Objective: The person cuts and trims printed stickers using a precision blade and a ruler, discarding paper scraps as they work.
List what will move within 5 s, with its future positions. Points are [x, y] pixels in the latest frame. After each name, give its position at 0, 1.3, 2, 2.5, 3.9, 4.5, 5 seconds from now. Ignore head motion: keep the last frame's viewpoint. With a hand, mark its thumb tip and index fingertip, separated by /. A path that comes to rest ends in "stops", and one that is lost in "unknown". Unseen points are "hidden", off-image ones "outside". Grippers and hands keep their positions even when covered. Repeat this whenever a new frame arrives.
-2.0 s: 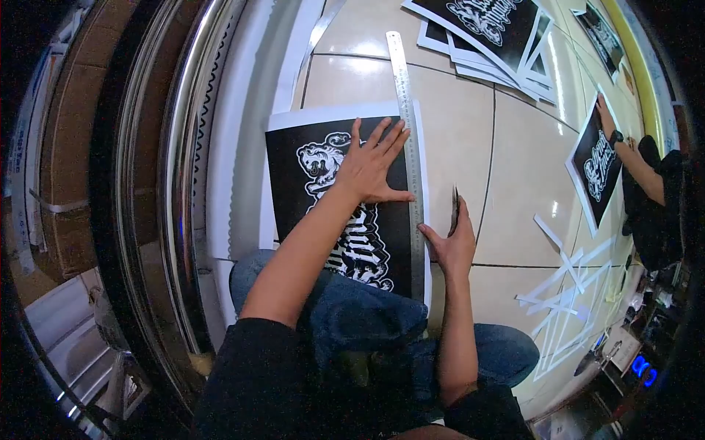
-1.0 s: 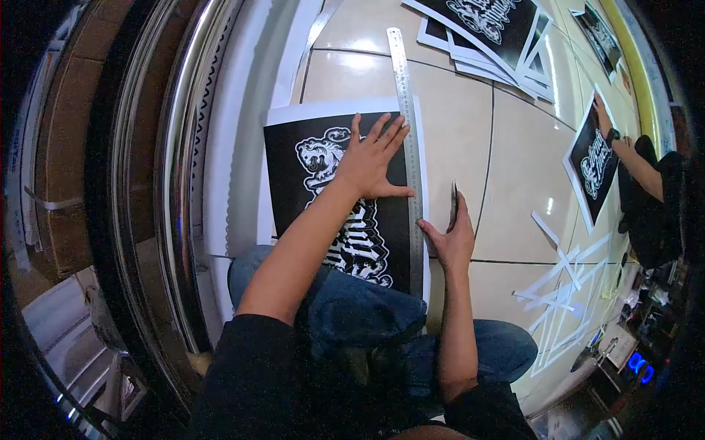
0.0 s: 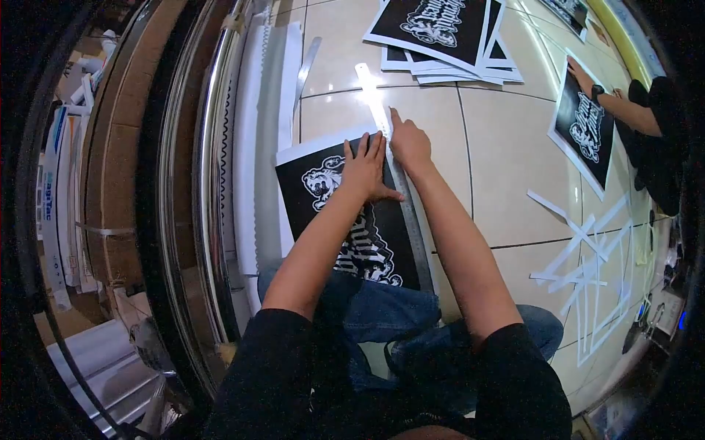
black sticker sheet with white lettering: [350, 223] [350, 223] [350, 223] [350, 223] [345, 197] [349, 210] [351, 208]
long steel ruler: [398, 179] [398, 179] [398, 179] [398, 179] [429, 184] [422, 181] [424, 179]
black precision knife: hidden hidden [427, 246] [557, 252] [450, 259] [434, 263] [436, 261]
narrow white paper strip: [418, 192] [418, 192] [418, 192] [575, 240] hidden hidden hidden
wide white paper strip: [322, 143] [322, 143] [322, 143] [322, 143] [441, 182] [448, 197] [449, 197]
left hand: [399, 202]/[381, 139] [393, 194]/[382, 137] [400, 202]/[380, 136] [400, 203]/[379, 145] [346, 253]/[381, 197] [333, 208]/[283, 188] [312, 225]/[264, 222]
right hand: [396, 134]/[397, 108] [402, 175]/[404, 152] [428, 263]/[426, 231] [545, 256]/[565, 250] [446, 272]/[453, 261] [431, 280]/[440, 252] [430, 278]/[441, 249]

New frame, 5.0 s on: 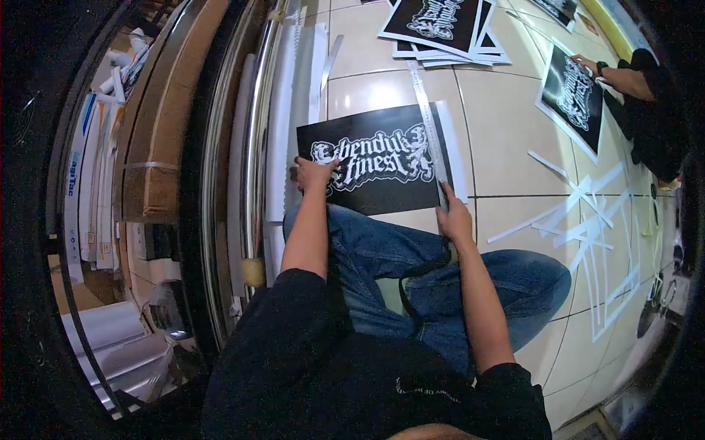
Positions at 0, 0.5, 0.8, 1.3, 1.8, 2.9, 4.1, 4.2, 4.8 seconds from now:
black sticker sheet with white lettering: [371, 158] [369, 156] [347, 155] stops
long steel ruler: [431, 130] [433, 132] [426, 127] [416, 132] [411, 136] [411, 141] [413, 149] stops
black precision knife: [443, 192] [444, 194] [437, 191] [426, 198] [440, 185] [445, 182] stops
wide white paper strip: [453, 148] [452, 148] [425, 157] [426, 143] [424, 146] [426, 152] stops
left hand: [339, 163]/[297, 162] [314, 157]/[297, 154] [330, 148]/[307, 127] [398, 159]/[389, 131] [409, 142]/[404, 114] [408, 141]/[395, 109] unknown
right hand: [439, 209]/[446, 182] [440, 210]/[448, 183] [434, 206]/[441, 179] [425, 213]/[432, 185] [430, 195]/[441, 190] [427, 190]/[444, 195] stops

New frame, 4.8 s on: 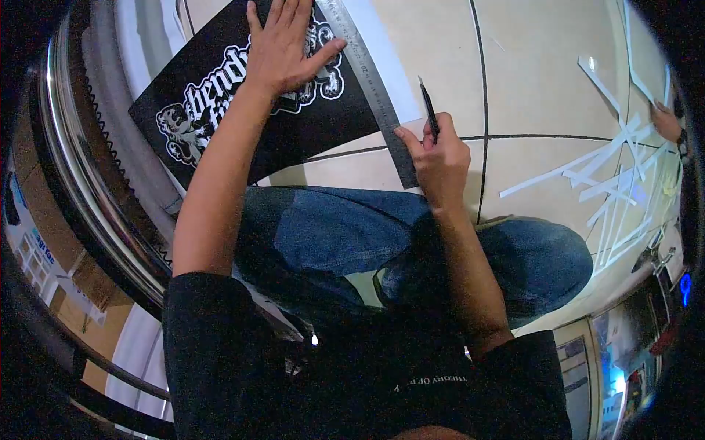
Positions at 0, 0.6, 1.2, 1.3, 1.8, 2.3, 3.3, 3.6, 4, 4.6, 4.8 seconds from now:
long steel ruler: [359, 55] [359, 53] [353, 27] [350, 25] [351, 19] [342, 16] [349, 30] stops
right hand: [397, 130]/[426, 131] [399, 126]/[428, 132] [399, 126]/[428, 135] [399, 125]/[429, 134] [402, 128]/[431, 138] [399, 128]/[428, 136] outside outside outside [352, 46]/[349, 2] [372, 84]/[368, 38]

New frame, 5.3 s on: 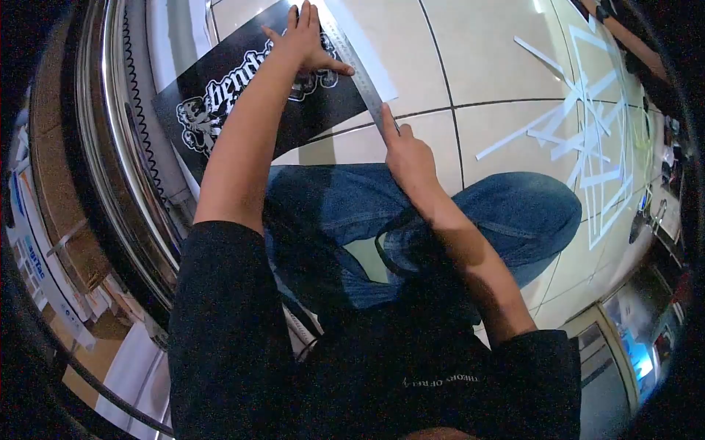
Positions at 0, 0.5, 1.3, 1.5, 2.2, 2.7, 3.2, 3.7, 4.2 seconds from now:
black sticker sheet with white lettering: [249, 92] [249, 92] [249, 92] [249, 92] [259, 88] [267, 80] [421, 34] [479, 19] [508, 27]
long steel ruler: [351, 59] [351, 59] [351, 59] [351, 59] [375, 24] [399, 28] [383, 65] [364, 110] [233, 81]
black precision knife: hidden [403, 84] [471, 63] [485, 60] [479, 103] [455, 106] [593, 115] [601, 116] [582, 112]
wide white paper strip: [369, 55] [369, 55] [538, 54] hidden hidden hidden hidden hidden hidden
left hand: [344, 75]/[311, 5] [346, 74]/[309, 6] [347, 77]/[310, 7] [346, 70]/[305, 11] [218, 120]/[189, 131] [174, 148]/[158, 106] [150, 98]/[147, 65] [277, 64]/[267, 45] [277, 116]/[247, 87]
right hand: [396, 141]/[388, 106] [386, 110]/[404, 72] [525, 85]/[551, 76] [464, 75]/[491, 57] [468, 115]/[484, 102] [431, 115]/[447, 104] [574, 110]/[566, 87] [586, 114]/[578, 102] [570, 105]/[571, 108]

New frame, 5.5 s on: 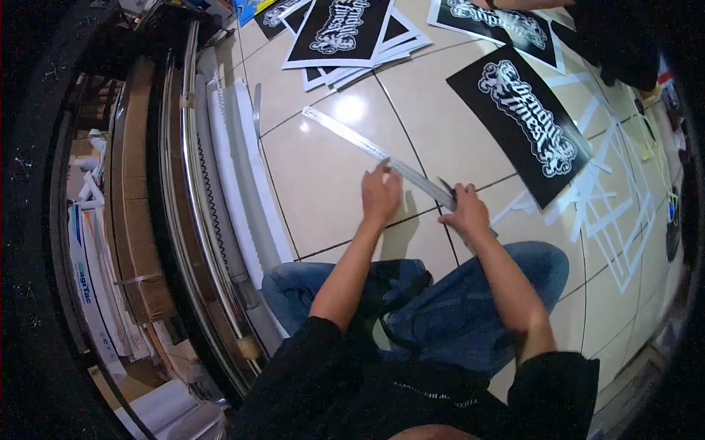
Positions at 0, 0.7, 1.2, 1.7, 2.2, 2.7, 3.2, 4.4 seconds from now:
long steel ruler: [402, 168] [415, 163] [393, 152] [439, 118] [438, 103] [397, 119] [343, 168] [354, 170]
black precision knife: [448, 188] [456, 172] [450, 179] [478, 159] [475, 155] [441, 168] [365, 199] [411, 203]
black sticker sheet with white lettering and white border: [340, 24] [355, 23] [337, 2] [289, 161] [308, 183] [318, 162] [298, 171] [292, 172]
left hand: [393, 171]/[383, 159] [358, 63]/[357, 47] [311, 3]/outside [343, 181]/[345, 154] [343, 247]/[350, 194] [340, 232]/[349, 175] [351, 211]/[331, 182] [361, 199]/[344, 176]
right hand: [443, 218]/[458, 192] [463, 190]/[469, 185] [458, 195]/[458, 185] [479, 184]/[476, 155] [477, 176]/[479, 141] [438, 188]/[447, 173] [366, 218]/[376, 205] [402, 220]/[418, 212]

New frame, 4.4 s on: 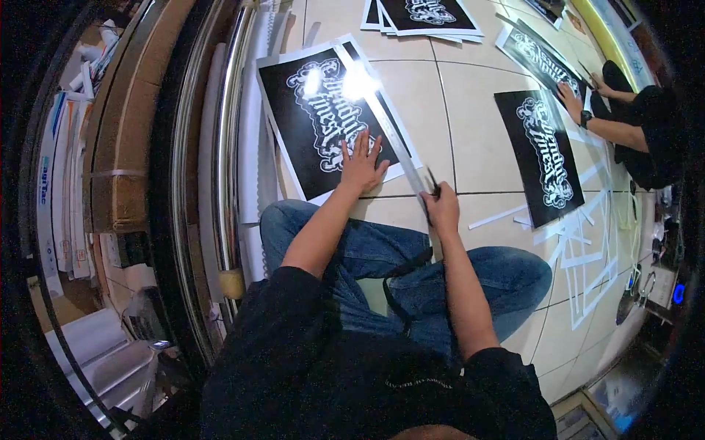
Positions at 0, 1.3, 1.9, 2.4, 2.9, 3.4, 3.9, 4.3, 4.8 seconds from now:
black precision knife: [433, 183] [429, 167] [429, 170] [432, 166] [425, 172] [424, 172] [429, 168] stops
left hand: [387, 163]/[378, 136] [400, 153]/[388, 115] [391, 129]/[376, 105] [394, 134]/[378, 105] [398, 152]/[383, 111] [401, 148]/[388, 111] [396, 142]/[387, 110] [400, 143]/[388, 108] [394, 135]/[387, 108]
right hand: [420, 194]/[436, 192] [414, 179]/[432, 179] [419, 184]/[430, 175] [415, 177]/[432, 179] [415, 186]/[432, 184] [415, 181]/[429, 182] stops

